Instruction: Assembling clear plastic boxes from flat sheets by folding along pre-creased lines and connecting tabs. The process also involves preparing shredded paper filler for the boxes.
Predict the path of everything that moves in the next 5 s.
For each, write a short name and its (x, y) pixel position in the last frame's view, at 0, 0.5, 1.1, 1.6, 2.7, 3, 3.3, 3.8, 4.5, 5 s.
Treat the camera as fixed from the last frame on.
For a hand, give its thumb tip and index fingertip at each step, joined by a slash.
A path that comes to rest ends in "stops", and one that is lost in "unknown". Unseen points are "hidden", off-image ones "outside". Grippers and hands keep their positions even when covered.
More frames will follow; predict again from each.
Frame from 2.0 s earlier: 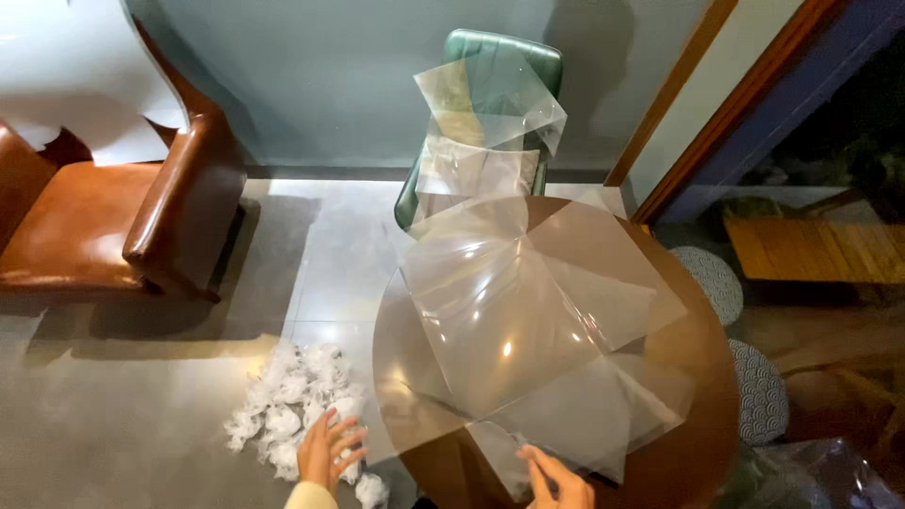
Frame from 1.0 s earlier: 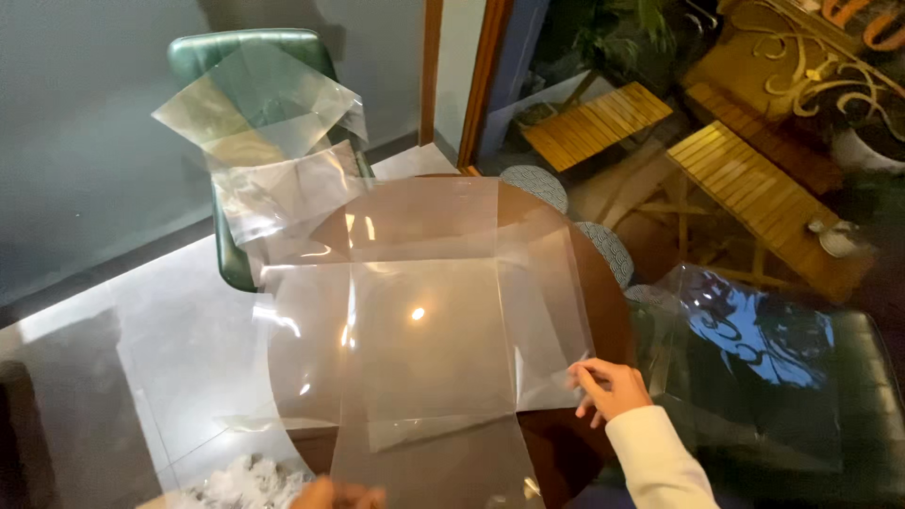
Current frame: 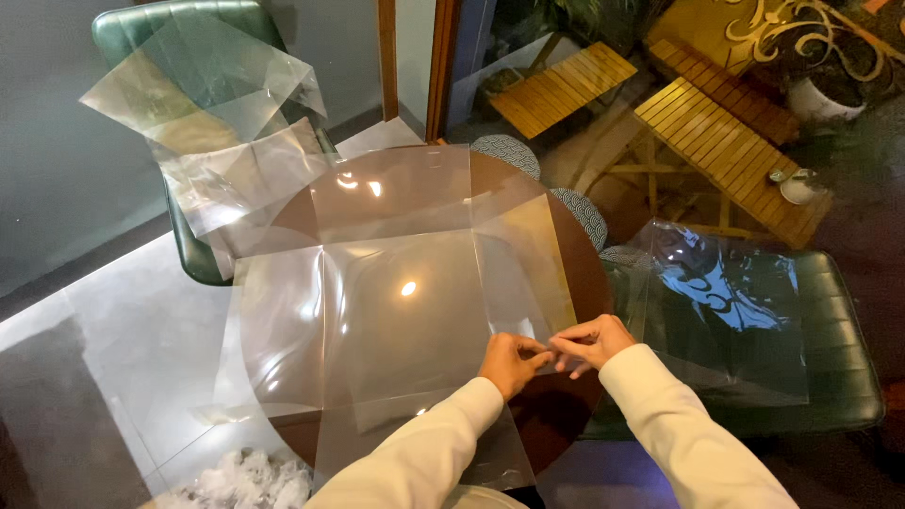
left hand: (556, 358)/(552, 353) (556, 367)/(553, 358) (546, 353)/(547, 354) (540, 354)/(548, 354) (534, 341)/(535, 343) (528, 335)/(528, 344) (527, 332)/(529, 336) (529, 330)/(532, 335) (514, 358)/(518, 357) (511, 364)/(513, 361)
right hand: (554, 344)/(547, 342) (553, 350)/(550, 343) (550, 353)/(548, 362) (548, 355)/(551, 367) (526, 360)/(522, 363) (517, 371)/(525, 387) (524, 382)/(541, 401) (541, 370)/(556, 360) (543, 372)/(549, 354) (535, 374)/(540, 370)

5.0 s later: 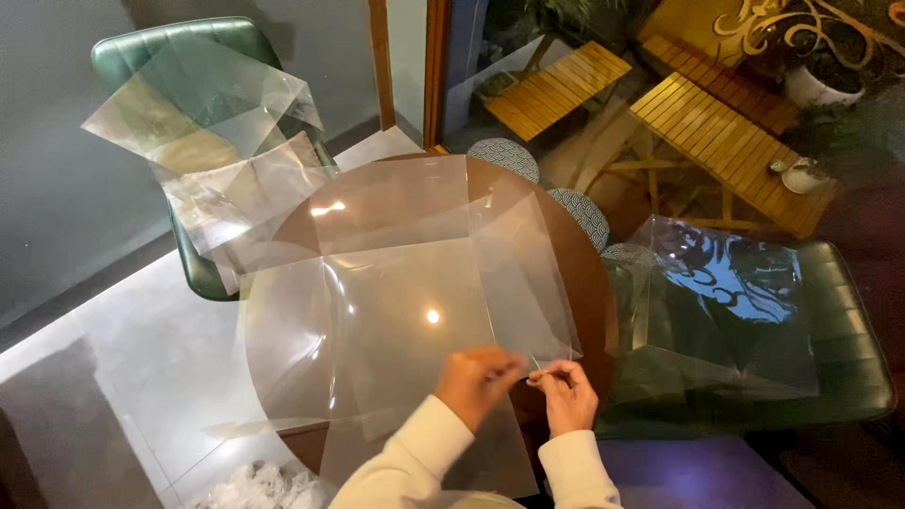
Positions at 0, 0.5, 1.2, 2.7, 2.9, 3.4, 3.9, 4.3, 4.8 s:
clear creased plastic box sheet: (407, 325) (407, 330) (406, 331) (418, 336) (422, 338) (415, 339) stops
left hand: (521, 365)/(522, 363) (547, 378)/(540, 382) (538, 376)/(530, 345) (543, 338)/(543, 344) (546, 339)/(545, 344) (550, 342)/(550, 345) (555, 352)/(553, 361) (558, 353)/(557, 360) (537, 332)/(533, 341)
right hand: (544, 375)/(549, 371) (552, 374)/(544, 372) (549, 381)/(546, 373) (558, 388)/(562, 370) (561, 411)/(540, 366) (568, 407)/(538, 381) (550, 396)/(537, 401) (531, 390)/(533, 389) (500, 393)/(520, 377)

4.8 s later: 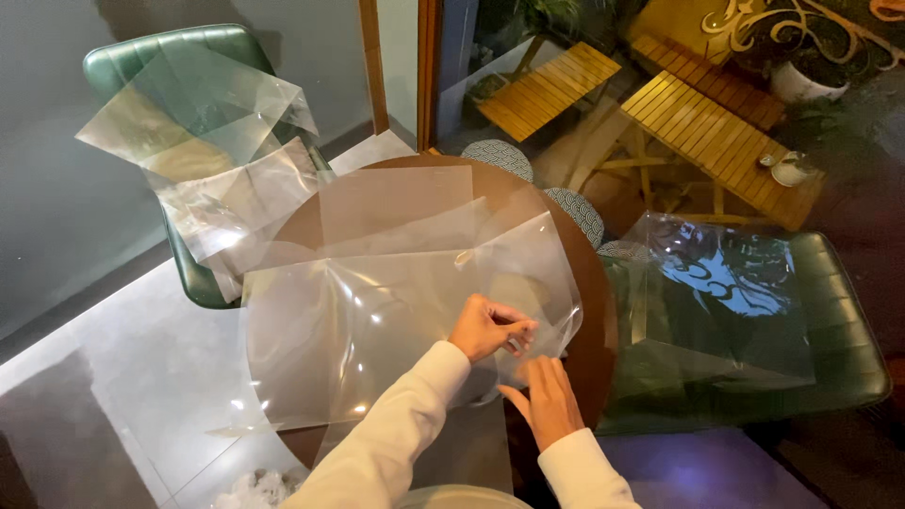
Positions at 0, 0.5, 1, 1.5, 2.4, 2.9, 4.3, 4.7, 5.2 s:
clear creased plastic box sheet: (410, 339) (406, 338) (409, 337) (409, 338) (415, 310) (443, 297) (453, 314) (435, 315) (428, 299)
left hand: (536, 324)/(532, 333) (526, 329)/(523, 349) (520, 319)/(519, 341) (509, 308)/(508, 332) (515, 305)/(518, 313) (519, 303)/(522, 322) (532, 306)/(538, 320) (487, 377)/(496, 369) (479, 290)/(481, 309)
right hand: (501, 387)/(520, 369) (511, 377)/(516, 389) (498, 381)/(511, 371) (504, 383)/(520, 387) (518, 349)/(528, 356) (538, 335)/(528, 347) (557, 285)/(562, 311) (530, 302)/(532, 311) (508, 283)/(505, 297)

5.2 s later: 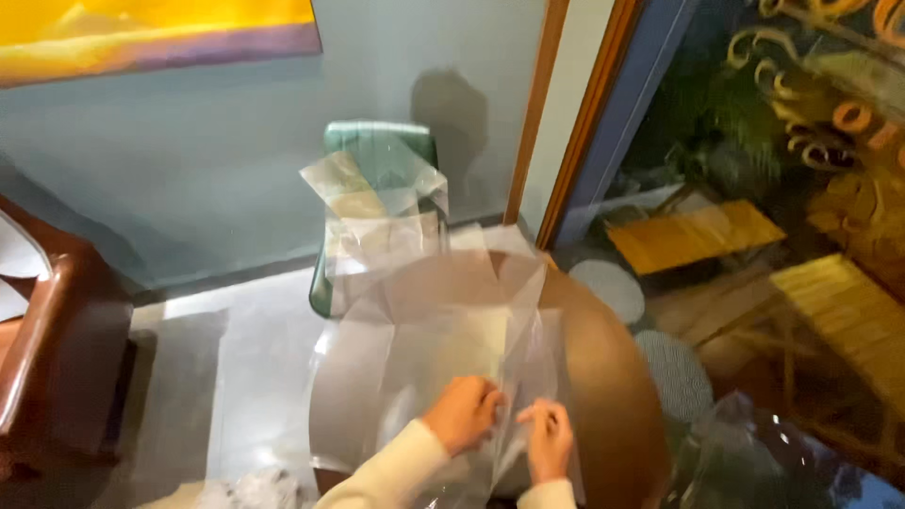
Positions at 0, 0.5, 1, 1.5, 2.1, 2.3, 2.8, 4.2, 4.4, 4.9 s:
clear creased plastic box sheet: (460, 379) (469, 335) (497, 265) (500, 269) (496, 292) (520, 281) (465, 255) (440, 231) (437, 238) (447, 233)
thin translucent protective film: hidden (549, 310) (584, 216) (602, 250) (589, 225) (525, 194) (482, 178) (526, 174) (535, 169) (603, 186)
left hand: (498, 389)/(494, 407) (449, 290)/(457, 310) (423, 197)/(433, 229) (374, 210)/(394, 226) (357, 266)/(380, 268) (373, 271)/(381, 222) (388, 147)/(373, 174) (325, 198)/(320, 229) (325, 205)/(319, 235) (283, 234)/(291, 266)
right hand: (541, 399)/(534, 411) (556, 359)/(550, 351) (580, 242)/(576, 248) (651, 252)/(653, 258) (618, 238)/(634, 206) (531, 229)/(524, 208) (496, 211)/(494, 209) (546, 193)/(542, 171) (541, 172)/(544, 187) (657, 152)/(647, 158)

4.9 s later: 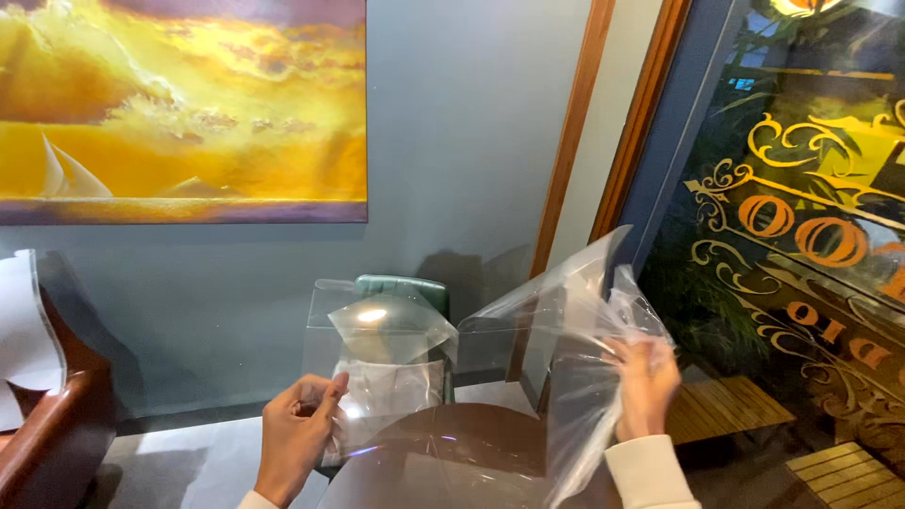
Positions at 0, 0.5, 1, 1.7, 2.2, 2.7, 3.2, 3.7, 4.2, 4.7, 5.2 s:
clear creased plastic box sheet: (474, 389) (554, 385) (509, 387) (487, 359) (454, 365) (490, 391) (501, 385) (503, 389) (495, 385) (476, 394) (454, 363)
thin translucent protective film: (601, 361) (528, 348) (507, 330) (570, 346) (535, 338) (573, 373) (518, 369) (507, 374) (512, 362) (531, 368) (544, 407)
left hand: (345, 376)/(343, 405) (414, 383)/(393, 329) (419, 348)/(427, 348) (374, 298)/(382, 305) (348, 295)/(340, 275) (308, 304)/(313, 300) (505, 362)/(507, 359) (497, 363)/(497, 354) (496, 375)/(496, 369) (422, 328)/(408, 339) (359, 314)/(350, 333)
right hand: (641, 338)/(634, 341) (499, 360)/(531, 338) (544, 338)/(531, 340) (617, 327)/(617, 316) (520, 352)/(541, 338) (585, 353)/(571, 367) (532, 353)/(518, 360) (502, 366)/(498, 355) (512, 365)/(512, 363) (537, 354)/(541, 350) (520, 376)/(544, 349)

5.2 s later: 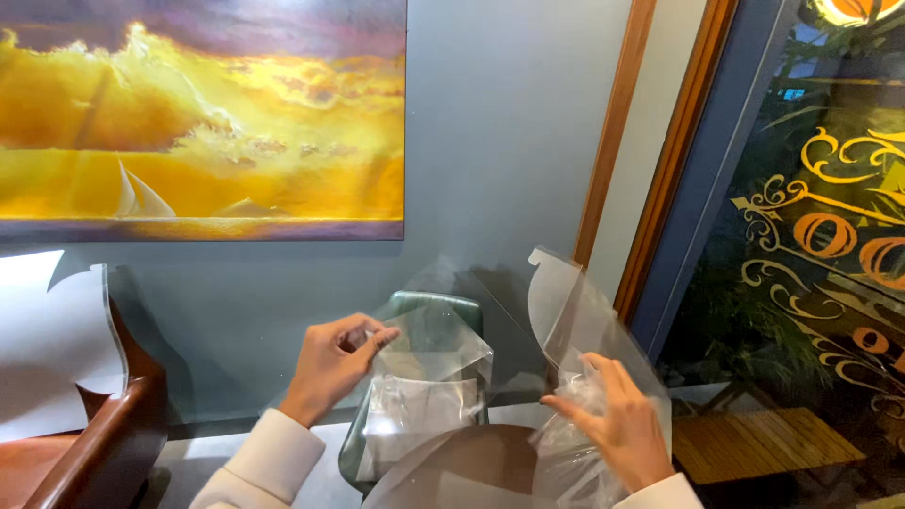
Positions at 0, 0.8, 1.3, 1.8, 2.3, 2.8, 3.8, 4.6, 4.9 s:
clear creased plastic box sheet: (488, 382) (465, 386) (441, 401) (449, 361) (452, 384) (444, 399) (446, 338) (506, 404) (470, 405)
thin translucent protective film: (580, 431) (658, 498) outside outside outside outside (631, 390) (596, 381) (639, 380)
left hand: (396, 331)/(388, 349) (314, 291)/(311, 308) (307, 274)/(302, 289) (303, 263)/(302, 279) (303, 304)/(301, 316) (289, 341)/(289, 354) (274, 423)/(264, 400) (531, 333)/(536, 317) (526, 309)/(525, 314)
right hand: (555, 398)/(580, 371) (737, 408)/(717, 408) (703, 470)/(696, 455) (739, 492)/(718, 471) outside (733, 485)/(727, 485) (685, 332)/(680, 334) (629, 315)/(620, 331) (687, 324)/(701, 330)

